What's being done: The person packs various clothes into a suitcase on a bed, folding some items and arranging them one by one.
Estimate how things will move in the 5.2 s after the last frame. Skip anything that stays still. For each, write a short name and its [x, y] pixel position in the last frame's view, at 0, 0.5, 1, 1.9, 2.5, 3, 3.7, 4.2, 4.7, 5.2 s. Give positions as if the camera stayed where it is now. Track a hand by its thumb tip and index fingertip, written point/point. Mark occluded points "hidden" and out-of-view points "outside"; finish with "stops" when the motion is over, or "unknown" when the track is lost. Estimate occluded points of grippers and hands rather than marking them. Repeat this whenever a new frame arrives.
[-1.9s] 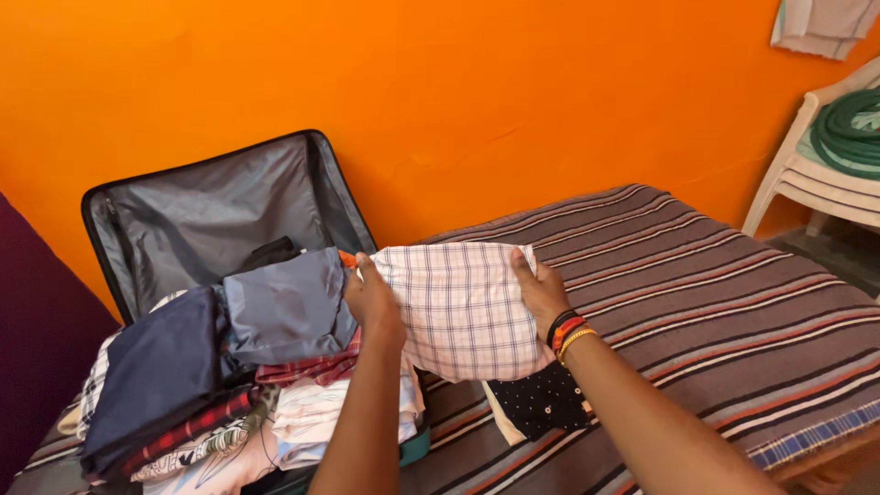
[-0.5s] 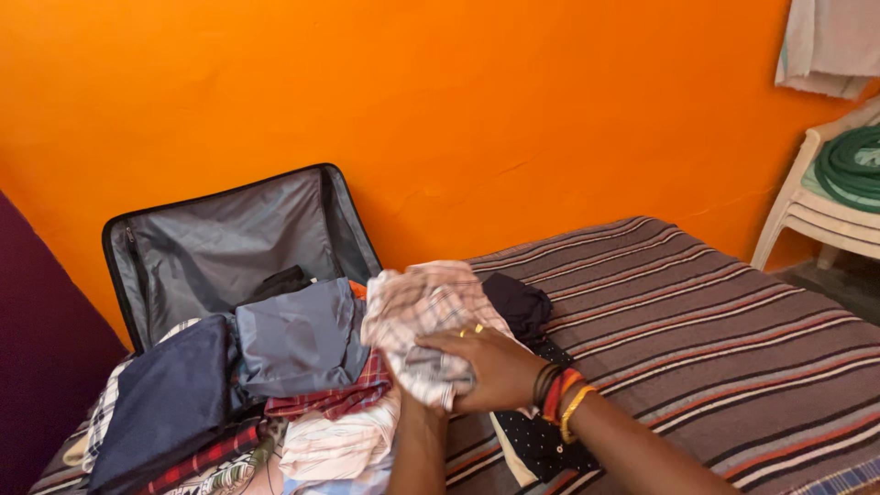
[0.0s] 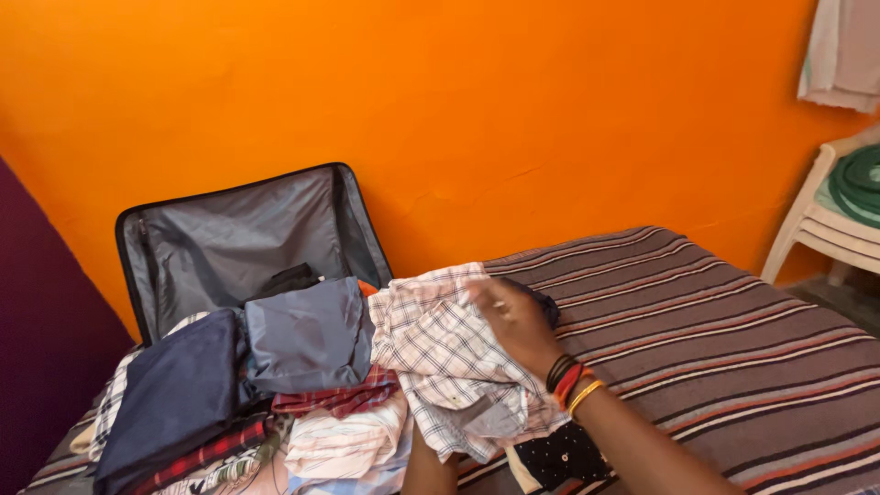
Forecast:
white and pink plaid shirt: [454, 357] [453, 354] [458, 357] [471, 353] [477, 337] [460, 358] [333, 351] [290, 365] [293, 368] [321, 467]
left hand: [422, 327]/[468, 317] [416, 335]/[467, 321] [396, 332]/[452, 312] [434, 337]/[443, 338] [429, 328]/[431, 307] [407, 322]/[413, 312] [307, 304]/[315, 301] [278, 333]/[288, 330] [269, 365]/[290, 362] [269, 424]/[262, 415]
right hand: [466, 309]/[461, 293] [433, 375]/[450, 340] [503, 301]/[499, 309] [508, 332]/[495, 334] [515, 330]/[502, 309] [503, 316]/[487, 306] [365, 423]/[358, 305] [338, 391]/[316, 327] [323, 400]/[318, 324] [359, 480]/[340, 428]

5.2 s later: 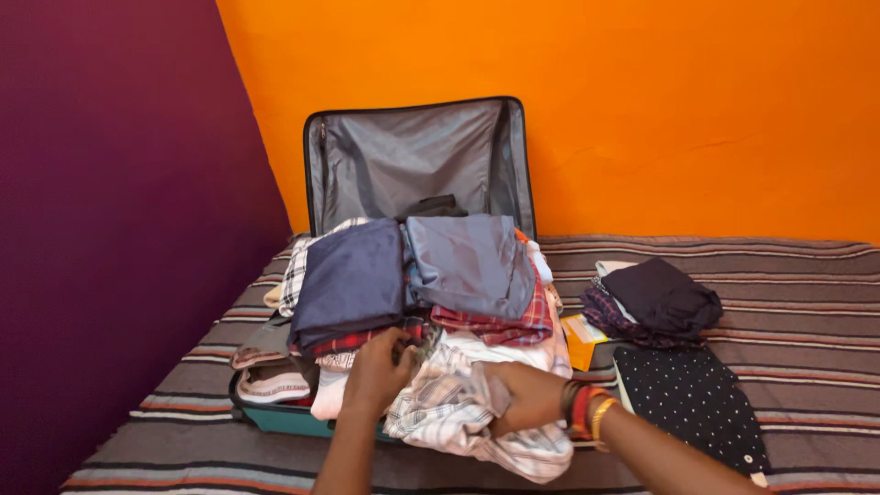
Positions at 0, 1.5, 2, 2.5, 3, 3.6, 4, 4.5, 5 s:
white and pink plaid shirt: [454, 406] [466, 393] [464, 407] [462, 414] [470, 397] [478, 406] [471, 404] [475, 413] [469, 411]
left hand: [412, 349]/[406, 339] [417, 402]/[434, 362] [412, 403]/[434, 378] [424, 411]/[424, 391] [446, 405]/[441, 375] [438, 424]/[435, 384] [438, 409]/[440, 384] [433, 418]/[434, 405] [437, 421]/[425, 402]
right hand: [493, 432]/[478, 377] [514, 387]/[486, 355] [508, 428]/[485, 380] [509, 426]/[494, 412] [512, 417]/[491, 388] [516, 414]/[505, 390] [515, 419]/[505, 394] [515, 416]/[501, 402] [518, 426]/[502, 402]

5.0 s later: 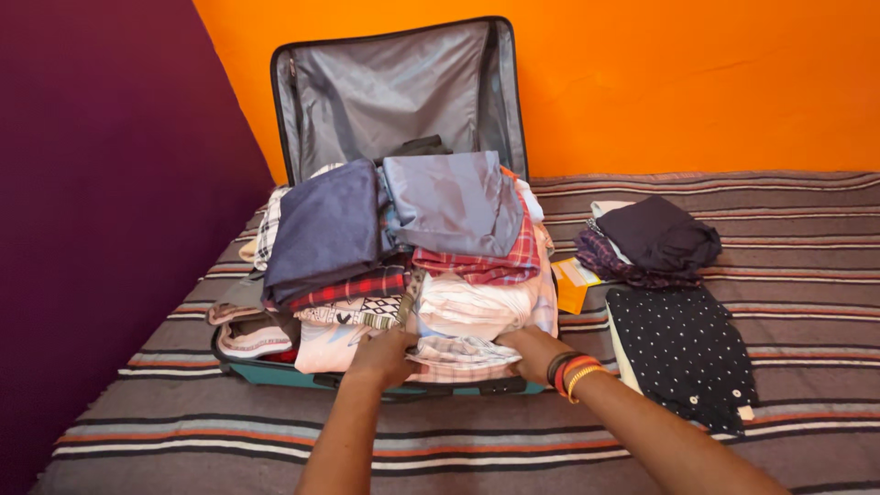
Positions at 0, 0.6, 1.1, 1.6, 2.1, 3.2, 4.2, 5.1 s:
white and pink plaid shirt: [461, 357] [468, 356] [464, 364] [475, 353] [481, 348] stops
left hand: [428, 369]/[416, 351] [435, 365]/[433, 344] [430, 363]/[428, 348] [435, 329]/[426, 322] [481, 380]/[458, 350] [496, 367]/[484, 352] [598, 315]/[576, 303] [624, 304]/[605, 290]
right hand: [509, 370]/[493, 347] [505, 369]/[495, 349] [498, 368]/[491, 350] [525, 364]/[514, 351] [590, 360]/[581, 350] [613, 356]/[610, 342] [644, 334]/[668, 318] [690, 337]/[679, 310]

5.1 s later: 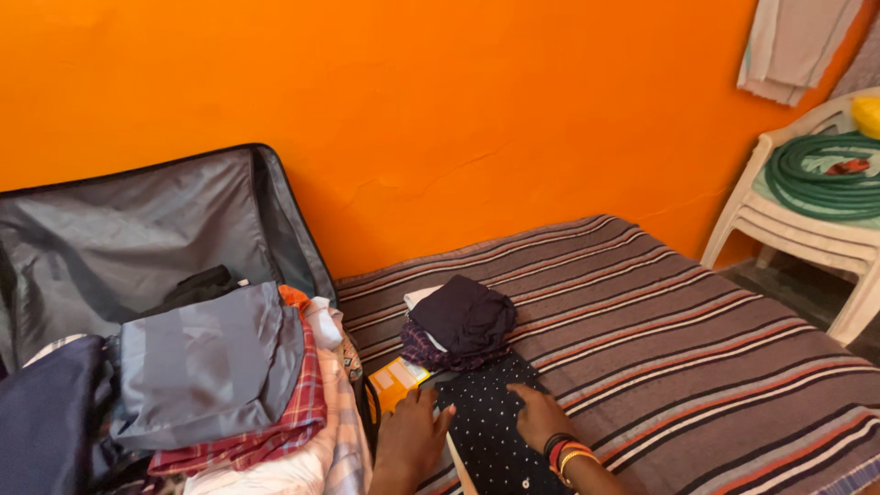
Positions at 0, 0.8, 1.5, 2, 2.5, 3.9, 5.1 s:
black polka-dot shirt: [495, 419] [495, 419] [495, 419] [495, 419] [495, 414] [507, 410] [251, 449]
left hand: [451, 408]/[433, 395] [439, 393]/[421, 371] [464, 418]/[443, 402] [462, 410]/[436, 396] [461, 401]/[443, 402] [477, 385]/[466, 376] [305, 348]/[315, 330]
right hand: [525, 412]/[509, 384] [506, 419]/[524, 373] [502, 419]/[523, 377] [500, 419]/[520, 380] [504, 406]/[525, 370] [534, 370]/[537, 366] [348, 335]/[328, 349]

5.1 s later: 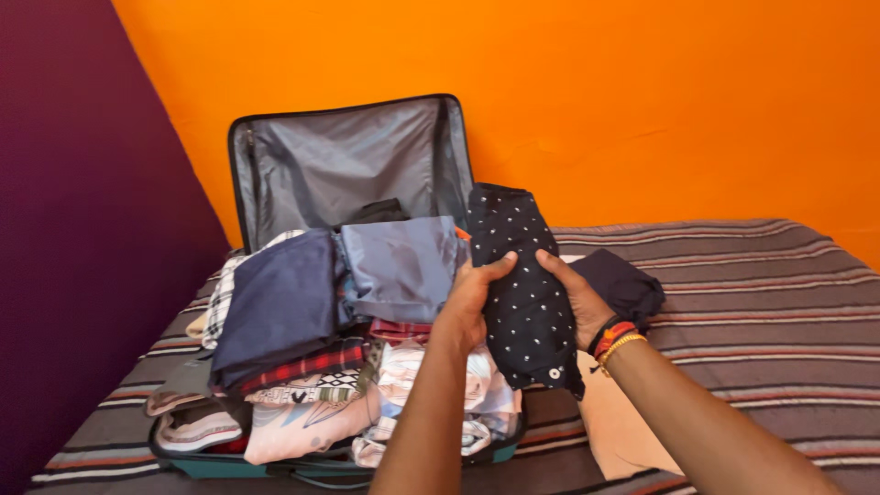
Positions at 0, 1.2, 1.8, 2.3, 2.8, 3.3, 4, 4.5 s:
black polka-dot shirt: [525, 289] [517, 298] [496, 287] [500, 173] [403, 108] [363, 177] [366, 211] [373, 210]
left hand: [514, 255]/[514, 247] [480, 250]/[472, 253] [455, 247]/[435, 254] [328, 235]/[304, 228] [343, 244]/[323, 250] [326, 230]/[319, 234] stops
right hand: [541, 255]/[517, 265] [549, 251]/[535, 250] [521, 255]/[508, 252] [521, 162]/[511, 158] [411, 137]/[421, 104] [386, 199]/[361, 177] [383, 230]/[361, 217] [382, 234]/[364, 220]

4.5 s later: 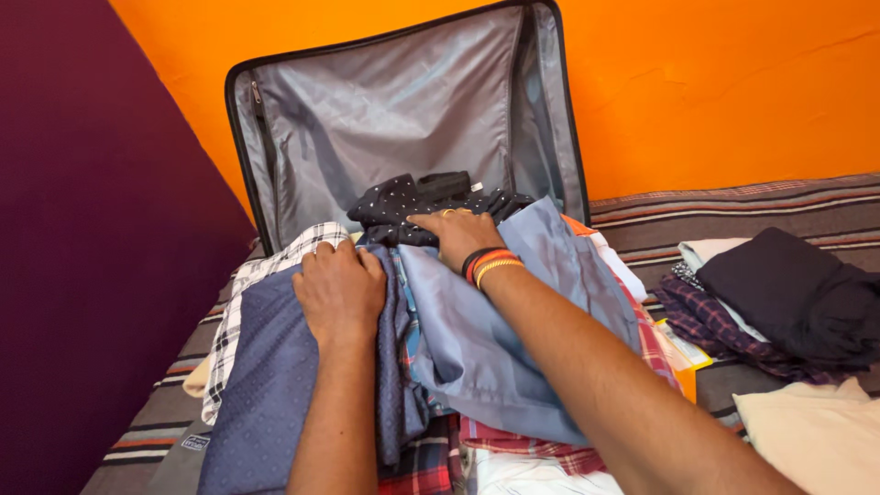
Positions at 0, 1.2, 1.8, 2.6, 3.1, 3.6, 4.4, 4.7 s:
left hand: [363, 251]/[347, 254] [400, 216]/[388, 200] [408, 226]/[398, 220] [414, 225]/[398, 220] [425, 214]/[404, 183] [426, 218]/[406, 214] [422, 211]/[401, 175] [422, 225]/[402, 216]
right hand: [441, 239]/[412, 218] [423, 246]/[418, 227] [438, 222]/[451, 215] [464, 216]/[479, 223] [465, 214]/[479, 226] [465, 217]/[484, 227] [446, 197]/[455, 161] [442, 218]/[458, 226]

